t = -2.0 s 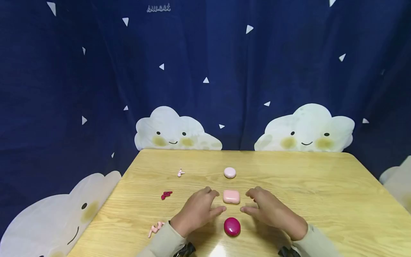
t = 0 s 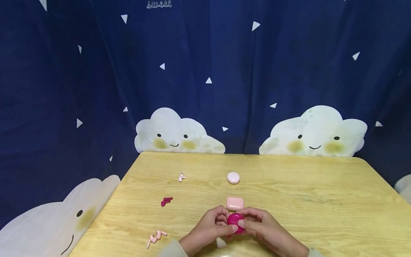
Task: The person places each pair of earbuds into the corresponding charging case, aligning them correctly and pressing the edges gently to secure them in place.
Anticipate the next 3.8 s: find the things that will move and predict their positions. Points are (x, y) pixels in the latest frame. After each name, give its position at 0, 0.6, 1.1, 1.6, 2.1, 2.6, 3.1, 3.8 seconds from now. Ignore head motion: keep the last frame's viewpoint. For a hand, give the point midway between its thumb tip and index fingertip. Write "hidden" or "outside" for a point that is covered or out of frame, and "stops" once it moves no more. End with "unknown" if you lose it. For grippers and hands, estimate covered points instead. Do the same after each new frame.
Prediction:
left hand: (235, 223) (235, 219) (233, 213) (234, 218) (234, 214) (234, 213) (233, 214) (232, 210)

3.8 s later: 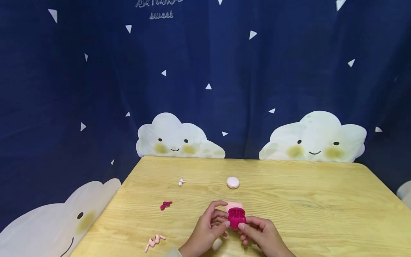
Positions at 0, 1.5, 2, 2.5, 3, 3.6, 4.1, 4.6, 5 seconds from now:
magenta earbud: (163, 207) (163, 207) (167, 206) (168, 204) (187, 195) (213, 195) (225, 204) (230, 210) (231, 211)
left hand: (230, 213) (166, 204) (166, 208) (168, 206) (190, 197) (217, 196) (228, 206) (233, 212) (233, 213)

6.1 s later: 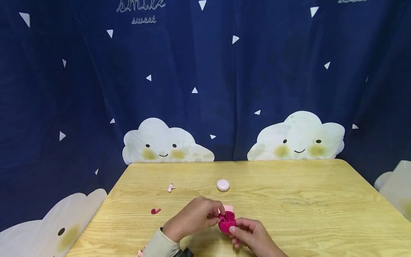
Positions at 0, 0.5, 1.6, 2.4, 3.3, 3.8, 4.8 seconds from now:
magenta earbud: (155, 211) (155, 211) (155, 211) (155, 211) (157, 211) (157, 211) (188, 194)
left hand: (222, 218) (224, 218) (213, 209) (155, 207) (158, 212) (157, 213) (191, 196)

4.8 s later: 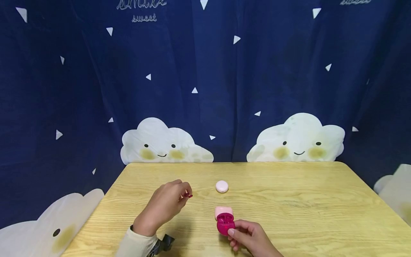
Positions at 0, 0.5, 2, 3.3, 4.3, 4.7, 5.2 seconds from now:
magenta earbud: (187, 195) (206, 201) (225, 215) (228, 219) (230, 219) stops
left hand: (190, 197) (209, 200) (227, 215) (230, 221) (222, 209) (221, 217) (225, 223)

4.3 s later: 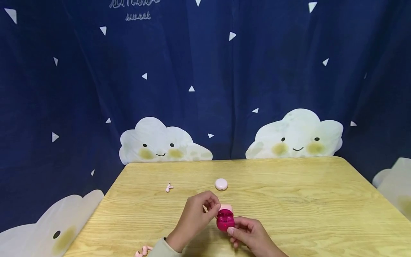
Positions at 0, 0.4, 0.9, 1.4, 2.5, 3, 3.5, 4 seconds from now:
round magenta charging case: (225, 221) (227, 218) (226, 219) (225, 219) (225, 223) (224, 223) (226, 228) (226, 240)
left hand: (221, 207) (220, 215) (224, 221) (223, 222) (223, 218) (223, 220) (224, 225) (226, 235)
right hand: (229, 227) (231, 225) (231, 226) (232, 220) (232, 218) (232, 219) (232, 223) (230, 235)

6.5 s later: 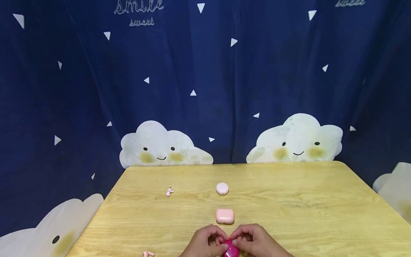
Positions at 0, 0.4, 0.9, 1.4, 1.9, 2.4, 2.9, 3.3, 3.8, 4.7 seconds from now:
left hand: (230, 243) (230, 244) (230, 244) (230, 243) (230, 243) (223, 230) (212, 214) (213, 215) (214, 217) (217, 205)
right hand: (233, 240) (234, 239) (235, 241) (235, 240) (234, 242) (238, 225) (250, 208) (248, 210) (246, 212) (236, 207)

